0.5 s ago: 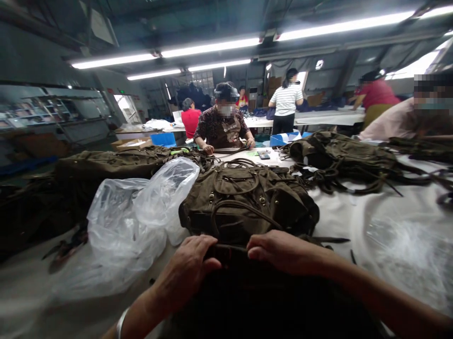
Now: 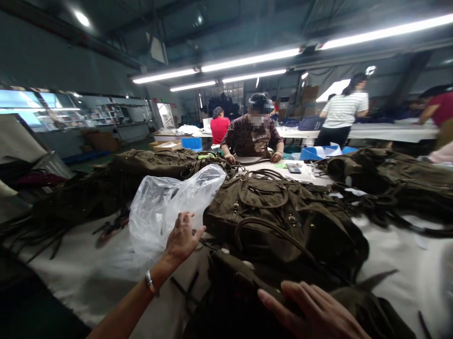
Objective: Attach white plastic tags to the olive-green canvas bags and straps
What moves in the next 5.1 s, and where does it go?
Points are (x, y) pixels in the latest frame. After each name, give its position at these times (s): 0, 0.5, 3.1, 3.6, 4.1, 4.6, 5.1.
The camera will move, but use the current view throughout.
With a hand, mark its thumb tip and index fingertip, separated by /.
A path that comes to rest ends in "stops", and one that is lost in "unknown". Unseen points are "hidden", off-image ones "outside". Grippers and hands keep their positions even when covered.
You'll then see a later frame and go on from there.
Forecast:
olive-green canvas bag: (276, 311) (257, 295) (268, 326) (304, 323) (306, 306) outside (345, 332)
left hand: (206, 225)/(200, 218) (202, 236)/(203, 235) unknown

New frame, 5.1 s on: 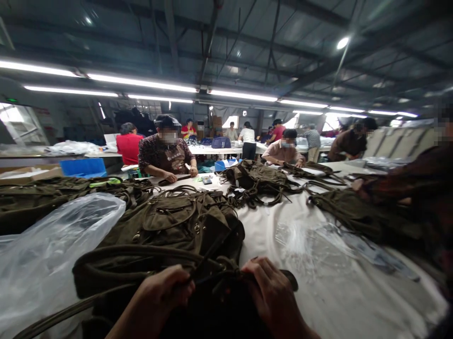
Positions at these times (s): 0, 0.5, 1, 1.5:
olive-green canvas bag: (209, 311) outside outside outside
left hand: (192, 291)/(192, 299) outside (187, 294)/(184, 292) outside
right hand: (252, 277)/(242, 274) (247, 290)/(240, 286) (244, 305)/(239, 297) (244, 297)/(237, 295)

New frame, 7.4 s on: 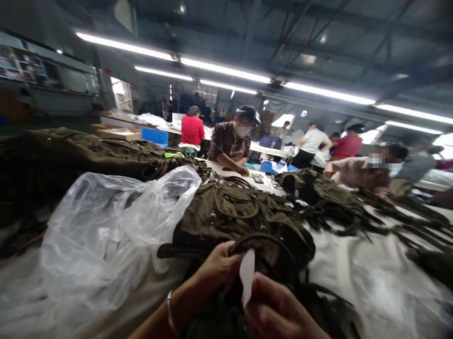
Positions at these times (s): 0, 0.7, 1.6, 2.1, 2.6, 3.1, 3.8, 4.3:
olive-green canvas bag: (273, 297) (312, 323) outside outside outside (339, 297) (372, 317) (372, 324)
white plastic tag: (247, 275) (284, 286) (343, 288) (353, 282) (362, 226) (345, 218) (368, 243) (367, 254)
left hand: (255, 255)/(245, 262) (298, 275)/(286, 301) (348, 281)/(332, 294) (364, 274)/(343, 280) (356, 226)/(355, 237) unknown
right hand: (250, 302)/(251, 306) (286, 289)/(279, 305) (382, 338)/(356, 337) (379, 327)/(348, 312) (382, 257)/(375, 271) (365, 237)/(352, 249) (398, 250)/(368, 268) (391, 254)/(369, 272)

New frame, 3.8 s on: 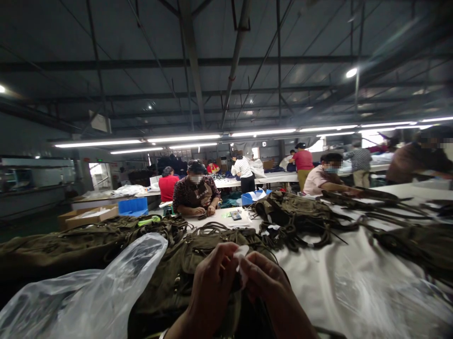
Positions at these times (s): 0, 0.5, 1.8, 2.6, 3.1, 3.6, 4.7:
olive-green canvas bag: (241, 325) (239, 333) (212, 338) outside outside outside outside
white plastic tag: (241, 259) (242, 269) (231, 289) (207, 312) (207, 311) (215, 268) (184, 205)
left hand: (237, 257)/(240, 256) (236, 267)/(245, 261) (223, 270)/(223, 277) (208, 265)/(213, 275) (204, 281)/(207, 288) (206, 270)/(213, 262) (193, 225)/(201, 222)
right hand: (244, 258)/(248, 280) (245, 263)/(249, 283) (235, 282)/(230, 278) (224, 337)/outside (209, 291)/(210, 287) (208, 249)/(211, 252) (227, 313)/(222, 273)

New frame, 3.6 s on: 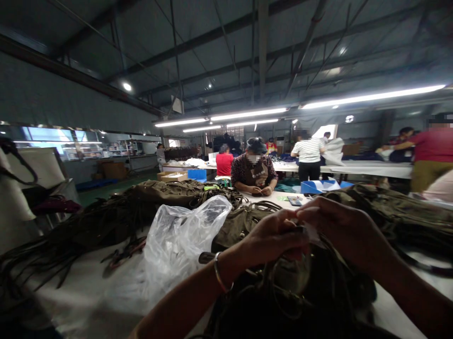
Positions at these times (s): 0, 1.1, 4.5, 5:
olive-green canvas bag: (290, 303) outside (375, 199) (375, 199)
white plastic tag: (310, 233) (288, 171) hidden hidden
olive-green canvas bag: (251, 226) (251, 226) (260, 242) (273, 239)
left hand: (303, 231)/(309, 228) (296, 189)/(302, 189) (201, 262)/(207, 255) (214, 246)/(217, 232)
right hand: (303, 215)/(302, 219) (312, 274)/(301, 243) (308, 263)/(303, 255) (311, 262)/(306, 256)

